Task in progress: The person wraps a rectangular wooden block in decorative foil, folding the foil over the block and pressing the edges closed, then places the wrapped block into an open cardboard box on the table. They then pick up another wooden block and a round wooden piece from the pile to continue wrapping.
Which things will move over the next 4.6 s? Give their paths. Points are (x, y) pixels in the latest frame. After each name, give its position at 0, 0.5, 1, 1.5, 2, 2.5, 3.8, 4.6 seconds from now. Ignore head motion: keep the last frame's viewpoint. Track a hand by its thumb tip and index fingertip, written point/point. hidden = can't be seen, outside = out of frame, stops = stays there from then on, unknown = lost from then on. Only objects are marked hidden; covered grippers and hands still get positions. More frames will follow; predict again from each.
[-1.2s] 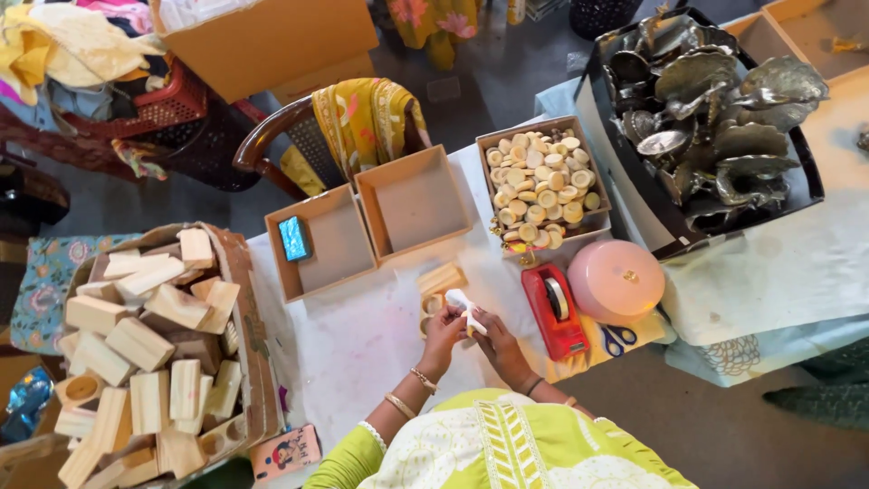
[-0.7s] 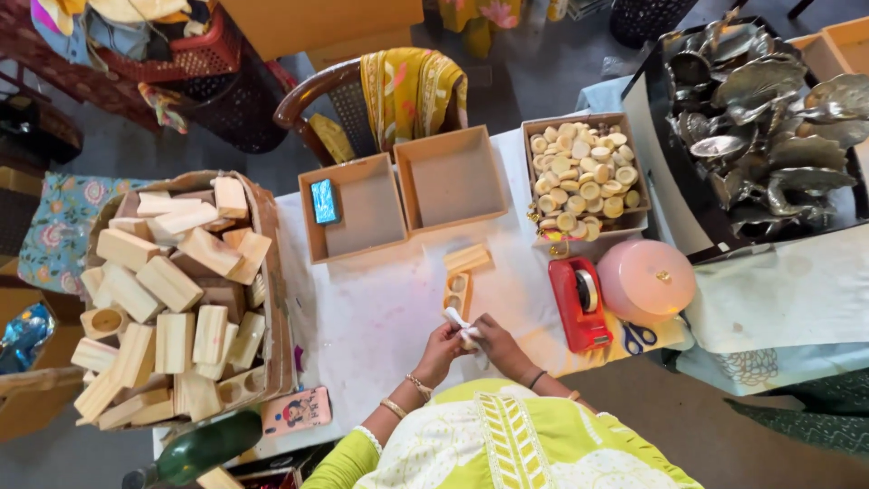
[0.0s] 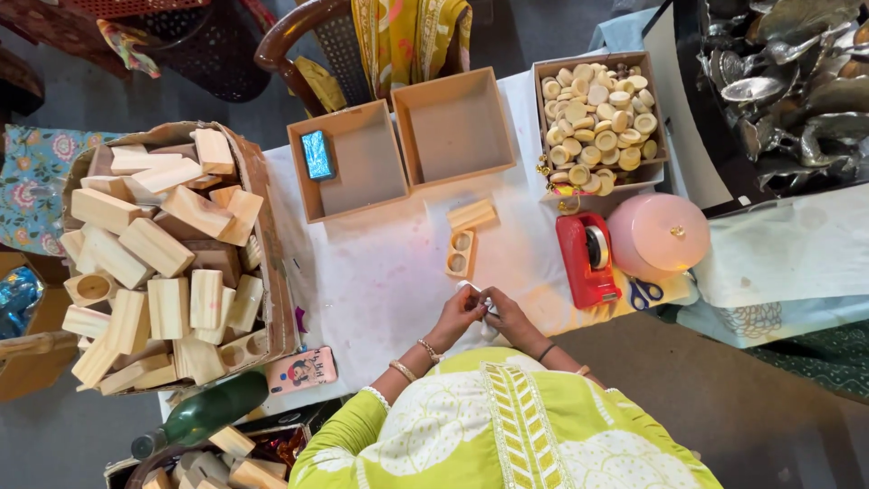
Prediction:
small white cloth: (482, 302) (498, 280) (512, 286) (538, 279) (546, 297) (560, 308) (566, 305) (495, 296)
round wooden disc: hidden (485, 277) (498, 285) (456, 247) hidden hidden hidden (462, 253)
left hand: (484, 304)/(481, 301) (496, 285)/(495, 272) (506, 288)/(511, 279) (461, 246)/(457, 237) (471, 240)/(467, 239) (557, 167)/(569, 146) (607, 170)/(598, 150) (502, 319)/(502, 314)
right hand: (483, 313)/(484, 300) (505, 297)/(497, 273) (521, 292)/(511, 274) (546, 275)/(544, 267) (553, 294)/(552, 285) (568, 305)/(566, 298) (576, 303)/(572, 295) (505, 327)/(502, 309)

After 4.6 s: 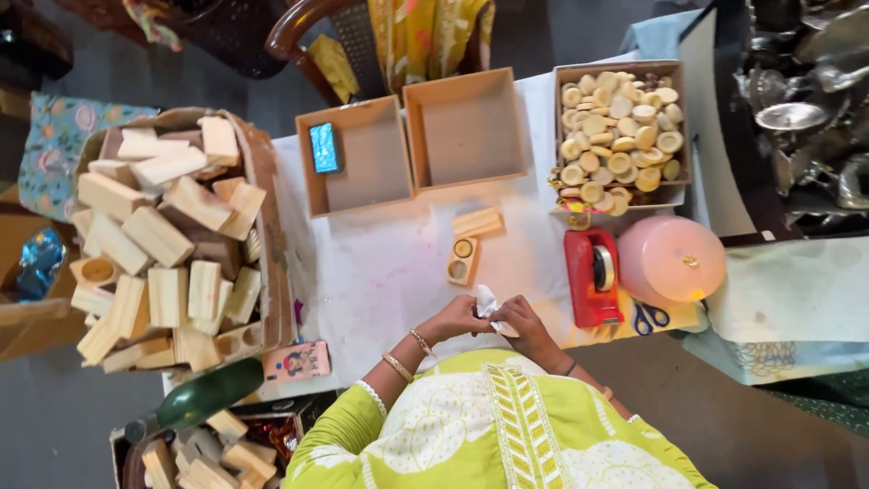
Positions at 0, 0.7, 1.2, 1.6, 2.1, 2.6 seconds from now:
small white cloth: (487, 304) (523, 286) (518, 286) (514, 287) stops
wooden block with two round holes: (462, 259) (462, 259) (462, 259) (462, 259) (452, 275) (457, 261)
plain rectangular wooden lid block: (477, 223) (477, 223) (477, 223) (462, 241) (447, 266) (452, 253)
round wooden disc: (477, 311) (440, 275) (439, 280) (439, 280) hidden hidden
left hand: (493, 328)/(494, 321) (450, 285)/(444, 266) (441, 294)/(436, 267) (449, 313)/(447, 286) (450, 322)/(448, 284) (445, 326)/(443, 286)
right hand: (495, 335)/(493, 318) (523, 299)/(529, 282) (485, 250)/(485, 222) (469, 255)/(474, 230) (440, 293)/(464, 254) (447, 276)/(466, 243)

